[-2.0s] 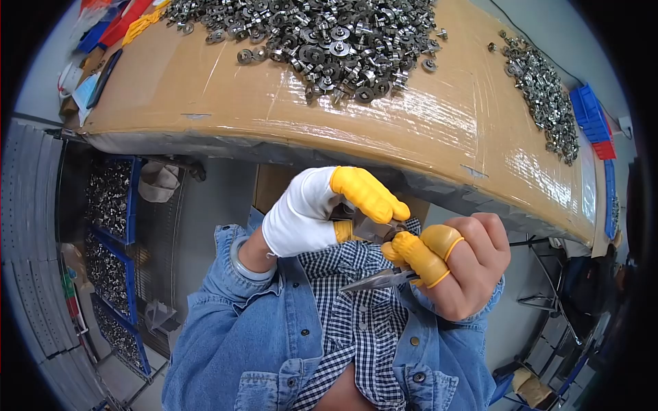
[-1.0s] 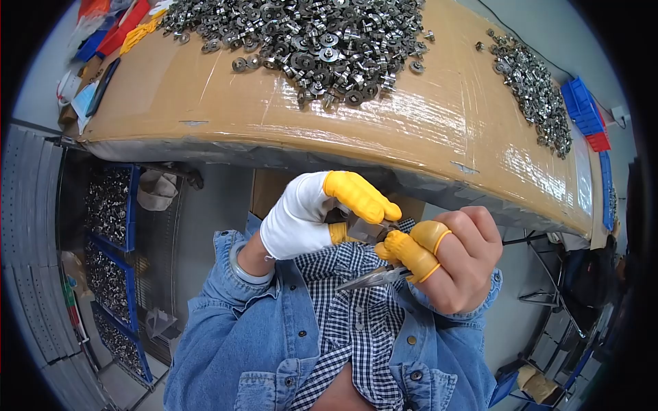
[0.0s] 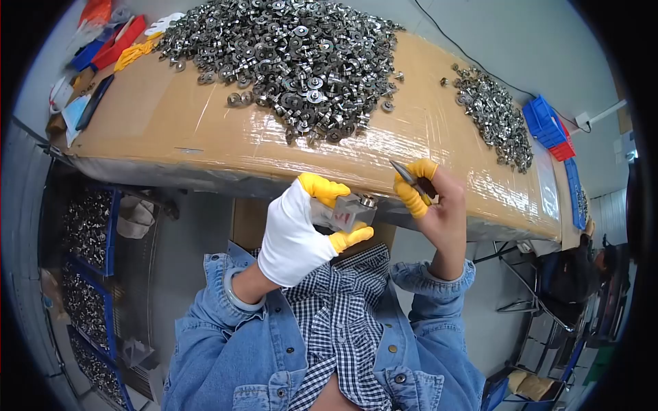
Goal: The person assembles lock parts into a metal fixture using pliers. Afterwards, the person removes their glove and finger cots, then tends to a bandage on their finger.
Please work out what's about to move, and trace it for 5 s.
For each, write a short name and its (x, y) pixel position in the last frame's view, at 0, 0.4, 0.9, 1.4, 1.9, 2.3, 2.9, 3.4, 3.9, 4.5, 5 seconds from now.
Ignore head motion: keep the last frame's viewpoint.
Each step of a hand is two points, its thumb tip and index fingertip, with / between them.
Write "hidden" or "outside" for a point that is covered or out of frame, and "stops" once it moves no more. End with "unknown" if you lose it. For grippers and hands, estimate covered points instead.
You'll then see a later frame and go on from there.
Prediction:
metal fixture block: (352, 214) (354, 215) (344, 203) (350, 204) (351, 202) (352, 209) (332, 200) (330, 215) (335, 211) (349, 177) (346, 155)
needle-nose pliers: (411, 180) (395, 178) (366, 128) (398, 212) (402, 231) (415, 226) (387, 204) (374, 225) (379, 201) (380, 169) (390, 159)
round metal lock part: hidden hidden hidden (365, 199) (366, 197) (368, 203) (344, 208) (342, 225) (356, 198) (362, 172) (366, 152)
left hand: (361, 236)/(339, 191) (364, 234)/(347, 193) (349, 222)/(336, 183) (352, 224)/(344, 181) (355, 227)/(344, 179) (359, 236)/(345, 185) (332, 212)/(334, 174) (339, 219)/(345, 194) (363, 218)/(361, 179) (364, 151)/(357, 134) (351, 176)/(347, 125)
right hand: (389, 190)/(404, 172) (378, 195)/(381, 174) (369, 135)/(373, 123) (375, 214)/(378, 196) (379, 236)/(389, 186) (385, 227)/(399, 187) (409, 205)/(418, 192) (389, 225)/(397, 214) (380, 217)/(403, 200) (360, 182)/(377, 117) (369, 163)/(377, 138)

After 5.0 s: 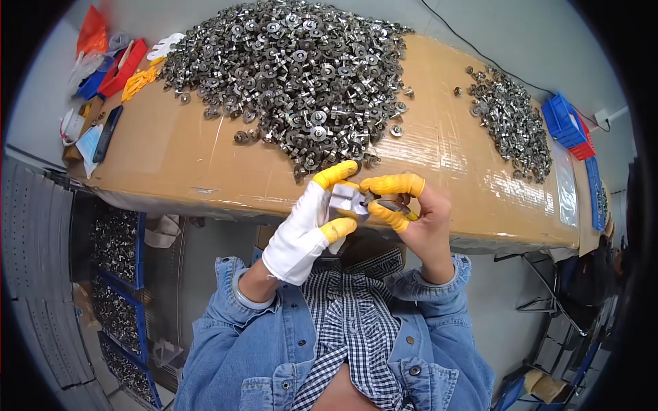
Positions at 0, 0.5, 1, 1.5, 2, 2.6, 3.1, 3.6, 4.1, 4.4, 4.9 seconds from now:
metal fixture block: (347, 202) (351, 208) (348, 211) (351, 219) (355, 222) (327, 211) (324, 209) (327, 213) (342, 214) (347, 219) (347, 229)
needle-nose pliers: (391, 207) (409, 207) (395, 237) (380, 256) (374, 255) (397, 207) (376, 207) (419, 181) (383, 240) (402, 246) (393, 213)
round metal lock part: (367, 199) (372, 201) (367, 213) (371, 222) (374, 223) (339, 206) (338, 205) (338, 210) (356, 211) (361, 216) (365, 226)
left hand: (352, 226)/(349, 169) (357, 231)/(347, 183) (354, 234)/(347, 193) (352, 238)/(354, 199) (355, 238)/(362, 205) (341, 230)/(345, 182) (356, 219)/(343, 189) (352, 234)/(351, 196) (349, 235)/(344, 183) (354, 243)/(346, 197) (355, 253)/(347, 208)
right hand: (370, 210)/(377, 186) (375, 210)/(382, 190) (388, 221)/(380, 194) (391, 244)/(385, 213) (388, 248)/(386, 220) (396, 216)/(420, 198) (388, 216)/(403, 201) (408, 181)/(424, 165) (371, 234)/(372, 204) (383, 238)/(385, 210) (365, 223)/(368, 209)

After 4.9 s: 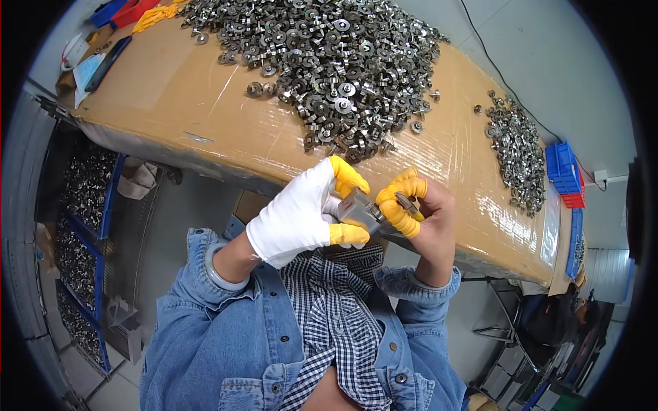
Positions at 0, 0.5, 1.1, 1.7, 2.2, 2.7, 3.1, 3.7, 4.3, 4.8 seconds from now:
metal fixture block: (358, 212) (361, 217) (358, 219) (357, 226) (356, 214) (335, 186) (333, 191) (354, 199) (367, 208) (362, 215)
needle-nose pliers: (409, 207) (406, 212) (406, 223) (367, 271) (431, 250) (389, 198) (381, 201) (380, 247) (414, 246) (414, 212)
round metal lock part: (377, 214) (380, 221) (378, 223) (376, 228) (371, 216) (350, 184) (344, 189) (369, 205) (384, 207) (381, 217)
left hand: (363, 240)/(361, 189) (366, 246)/(363, 194) (363, 244)/(364, 199) (356, 244)/(364, 211) (362, 238)/(365, 193) (352, 207)/(354, 162) (363, 206)/(355, 176) (363, 225)/(368, 169) (368, 233)/(363, 181) (367, 244)/(363, 190)
right hand: (377, 210)/(383, 196) (377, 217)/(391, 206) (377, 225)/(392, 210) (390, 250)/(393, 231) (411, 251)/(451, 209) (400, 211)/(422, 199) (393, 215)/(411, 201) (381, 236)/(385, 192) (402, 235)/(411, 206) (381, 219)/(387, 201)

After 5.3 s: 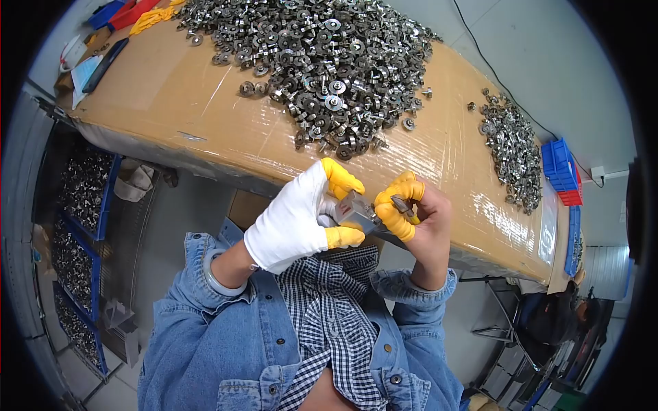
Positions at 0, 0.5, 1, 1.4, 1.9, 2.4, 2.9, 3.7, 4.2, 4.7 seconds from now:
metal fixture block: (355, 213) (355, 213) (351, 216) (357, 225) (357, 227) (355, 234) (358, 236) (366, 201) (361, 200) (365, 190)
needle-nose pliers: (402, 207) (402, 210) (385, 236) (364, 269) (364, 271) (367, 277) (368, 278) (419, 175) (451, 153) (408, 201)
round metal lock part: (375, 217) (374, 217) (372, 221) (375, 229) (375, 233) (377, 236) (379, 239) (383, 194) hidden hidden
left hand: (358, 240)/(357, 187) (359, 239)/(358, 189) (354, 238)/(355, 194) (353, 241)/(359, 208) (354, 243)/(361, 210) (360, 249)/(362, 224) (355, 253)/(363, 217) (377, 226)/(355, 176) (365, 221)/(357, 182) (365, 213)/(360, 167)
right hand: (372, 214)/(383, 201) (373, 212)/(384, 202) (370, 227)/(389, 210) (388, 254)/(391, 231) (386, 253)/(393, 237) (384, 261)/(391, 240) (383, 261)/(394, 239) (406, 182)/(419, 175) (444, 169)/(454, 151) (390, 202)/(405, 184)

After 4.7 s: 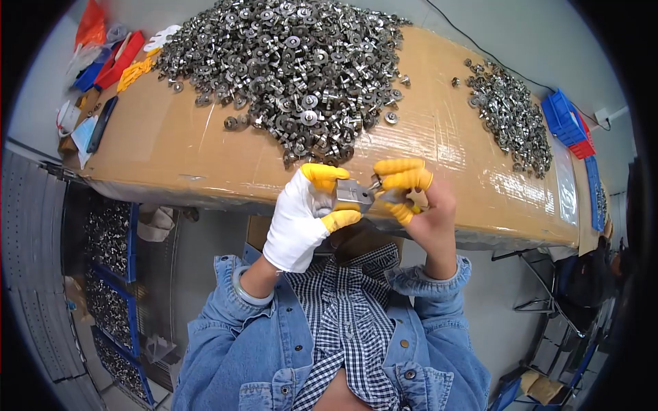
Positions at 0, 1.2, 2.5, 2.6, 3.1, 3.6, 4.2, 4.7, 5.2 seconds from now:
metal fixture block: (352, 195) (360, 212) (336, 206) (332, 208) (286, 240) (303, 229) (348, 218) (358, 214) (361, 220)
needle-nose pliers: (397, 196) (423, 196) (382, 209) (378, 211) (373, 224) (479, 226) (396, 228) (419, 235) (418, 252)
round metal lock part: (374, 185) (377, 207) (347, 213) (343, 215) (345, 213) (310, 209) (378, 210) (372, 210) (377, 213)
left hand: (357, 217)/(342, 174) (365, 239)/(350, 191) (336, 214)/(342, 179) (331, 213)/(342, 181) (327, 242)/(300, 224) (306, 197)/(321, 199) (359, 229)/(351, 180) (360, 235)/(351, 180) (366, 247)/(353, 191)
right hand: (380, 201)/(389, 181) (387, 200)/(392, 179) (410, 209)/(413, 194) (405, 210)/(409, 197) (377, 239)/(399, 222) (431, 216)/(468, 213) (388, 230)/(393, 193) (392, 251)/(400, 183) (406, 247)/(412, 198)

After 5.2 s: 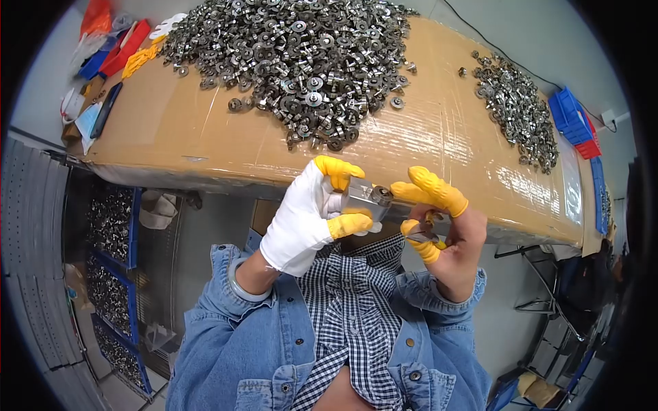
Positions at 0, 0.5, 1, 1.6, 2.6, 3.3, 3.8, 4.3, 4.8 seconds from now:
metal fixture block: (365, 199) (362, 208) (364, 210) (364, 212) (359, 224) (355, 215) (344, 201) (351, 234) (333, 228)
needle-nose pliers: (424, 235) (413, 194) (411, 201) (410, 209) (375, 267) (397, 233) (407, 205) (395, 209) (410, 199)
round metal lock part: (381, 193) (379, 206) (383, 212) (382, 214) (379, 223) (380, 223) (374, 213) (368, 204) (348, 198)
left hand: (370, 227)/(358, 171) (367, 235)/(357, 183) (369, 237)/(360, 186) (367, 240)/(363, 191) (361, 238)/(357, 207) (357, 234)/(364, 202) (360, 218)/(359, 173) (362, 194)/(372, 202) (337, 179)/(358, 200)
right hand: (411, 230)/(418, 177) (380, 205)/(385, 185) (382, 210)/(392, 192) (385, 221)/(392, 198) (398, 249)/(393, 226) (385, 229)/(397, 212) (381, 208)/(392, 178) (368, 223)/(373, 188) (388, 203)/(405, 197)

